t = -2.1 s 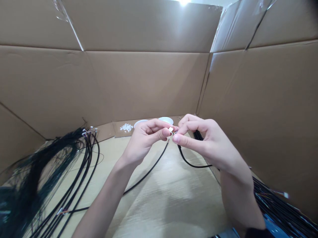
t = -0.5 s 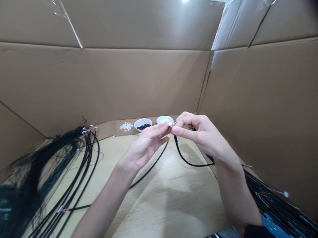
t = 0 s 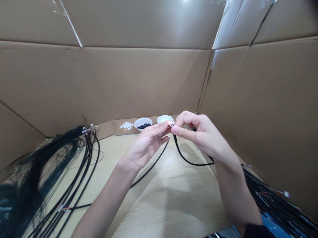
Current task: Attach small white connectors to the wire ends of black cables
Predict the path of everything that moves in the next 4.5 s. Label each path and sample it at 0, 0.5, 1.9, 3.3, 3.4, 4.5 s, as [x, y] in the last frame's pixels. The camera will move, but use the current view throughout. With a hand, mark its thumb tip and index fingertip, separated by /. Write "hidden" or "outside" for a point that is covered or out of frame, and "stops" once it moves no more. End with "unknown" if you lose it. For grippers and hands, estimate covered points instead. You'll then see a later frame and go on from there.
black cable with loose coloured wire ends: [190, 163] [190, 162] [189, 162] [186, 154] [186, 154] [189, 155]
left hand: [173, 122]/[170, 127] [173, 122]/[171, 125] [173, 122]/[172, 127] [170, 118]/[170, 118] stops
right hand: [170, 128]/[176, 137] [170, 127]/[176, 136] [168, 124]/[173, 134] [169, 121]/[170, 121] [167, 123]/[170, 121] [171, 119]/[173, 119]

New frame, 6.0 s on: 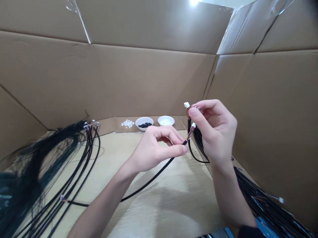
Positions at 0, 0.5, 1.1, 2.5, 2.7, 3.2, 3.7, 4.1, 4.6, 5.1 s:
black cable with loose coloured wire ends: [195, 157] [196, 157] [196, 158] [189, 160] [189, 156] [189, 160] [186, 160] [184, 154] [183, 147] [185, 150]
black cable with fitted white connectors: [140, 189] [141, 192] [140, 189] [150, 153] stops
small white connector: [187, 104] [185, 107] [186, 108] [171, 123] [167, 121] [167, 119] [164, 118] [166, 120] [168, 121] [168, 118]
left hand: [191, 152]/[182, 155] [193, 158]/[185, 159] [186, 148]/[178, 149] [176, 125]/[177, 121] [173, 122]/[171, 116] [174, 120]/[171, 118] [171, 118]/[168, 117] [172, 121]/[172, 119] [170, 125]/[165, 113] [173, 128]/[160, 114]
right hand: [189, 110]/[192, 112] [188, 112]/[191, 113] [188, 112]/[191, 113] [173, 129]/[174, 126] [175, 123]/[176, 122] [176, 120]/[183, 115] [171, 126]/[172, 129] [172, 122]/[171, 125] [171, 123]/[172, 127] [171, 125]/[172, 129]

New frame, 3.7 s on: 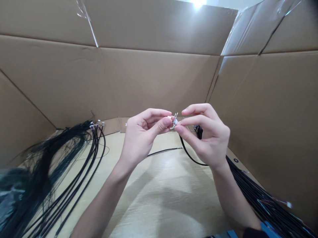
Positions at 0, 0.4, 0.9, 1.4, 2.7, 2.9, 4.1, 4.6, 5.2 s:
black cable with loose coloured wire ends: [192, 159] [189, 153] [188, 146] [191, 149] [190, 160] [193, 159] [191, 162] stops
small white connector: [170, 118] [172, 120] [173, 121] [174, 118] [176, 123] [178, 125] [179, 134] [180, 134] [182, 132]
left hand: [177, 118]/[174, 117] [177, 121]/[178, 119] [175, 125]/[171, 113] [179, 128]/[167, 114] [180, 124]/[163, 115] [184, 125]/[167, 117] [182, 134]/[175, 128] [183, 132]/[174, 128] [185, 130]/[173, 126]
right hand: [177, 126]/[177, 128] [178, 122]/[176, 124] [176, 123]/[177, 127] [176, 125]/[178, 128] [178, 131]/[181, 140] [178, 135]/[184, 145] [180, 141]/[186, 147] [181, 139]/[185, 146] [182, 135]/[186, 143]

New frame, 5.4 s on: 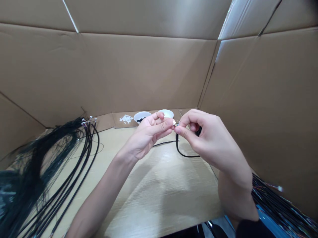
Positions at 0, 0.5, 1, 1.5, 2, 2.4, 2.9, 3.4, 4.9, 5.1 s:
black cable with loose coloured wire ends: [187, 156] [188, 157] [187, 155] [187, 157] [187, 158] [187, 159] [189, 158] [200, 136] [201, 161] [200, 160]
black cable with fitted white connectors: [155, 145] [155, 145] [155, 145] [155, 145] [155, 145] [155, 145] [155, 145] [126, 160] [111, 161] [112, 155]
small white connector: [174, 122] [175, 123] [171, 118] [172, 117] [172, 120] [172, 120] [171, 114] [182, 95] [196, 89] [196, 92]
left hand: [179, 121]/[165, 119] [177, 122]/[168, 120] [174, 116]/[163, 115] [175, 117]/[162, 114] [176, 119]/[161, 115] [176, 121]/[159, 116] [170, 113]/[161, 110] [173, 132]/[171, 133] [170, 135]/[176, 140] [168, 138]/[168, 146]
right hand: [177, 127]/[179, 134] [178, 128]/[181, 135] [171, 124]/[174, 129] [177, 124]/[178, 131] [176, 125]/[180, 132] [176, 125]/[177, 133] [169, 126]/[176, 138] [176, 112]/[181, 113] [176, 118]/[185, 124] [169, 125]/[179, 127]

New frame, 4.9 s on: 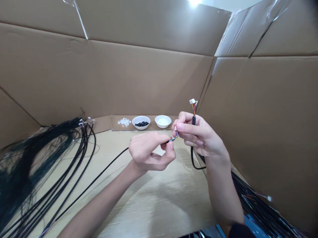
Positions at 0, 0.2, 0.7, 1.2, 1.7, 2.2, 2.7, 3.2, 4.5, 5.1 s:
black cable with loose coloured wire ends: [194, 166] [193, 165] [195, 166] [196, 167] [197, 167] [193, 165] [192, 165] [187, 168] [186, 161] [181, 158]
black cable with fitted white connectors: [113, 161] [114, 156] [102, 148] [94, 147] [89, 144] [79, 144] [74, 145] [72, 146] [105, 160] [105, 160]
small white connector: [192, 101] [193, 103] [196, 103] [199, 103] [196, 98] [178, 113] [171, 118] [177, 116] [161, 123] [160, 126]
left hand: [168, 141]/[173, 146] [165, 143]/[166, 151] [163, 142]/[166, 146] [169, 145]/[170, 152] [165, 142]/[166, 149] [154, 135]/[156, 153] [151, 134]/[154, 150] [152, 135]/[155, 150] [157, 120]/[160, 122] [159, 128]/[163, 127]
right hand: [174, 126]/[182, 131] [168, 131]/[176, 134] [171, 127]/[177, 132] [179, 138]/[184, 136] [195, 113]/[182, 122] [179, 116]/[177, 124] [172, 122]/[173, 129] [175, 116]/[174, 128] [160, 126]/[161, 128] [160, 129]/[161, 131]

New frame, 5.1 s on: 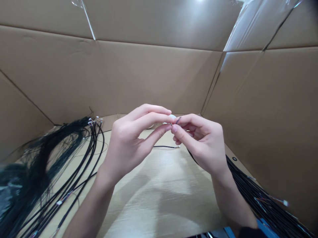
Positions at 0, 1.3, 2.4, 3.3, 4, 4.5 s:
black cable with loose coloured wire ends: [193, 157] [189, 156] [190, 164] [200, 146] [190, 163] [192, 168]
small white connector: [170, 124] [166, 123] [173, 134] [174, 131] [167, 121] [170, 130]
left hand: [169, 126]/[174, 126] [170, 123]/[172, 124] [176, 133]/[176, 131] [173, 134]/[175, 136] [170, 121]/[169, 131] [174, 123]/[173, 132]
right hand: [171, 127]/[171, 129] [170, 127]/[170, 131] [178, 138]/[181, 146] [180, 132]/[179, 143] [166, 129]/[168, 131] [168, 131]/[176, 139]

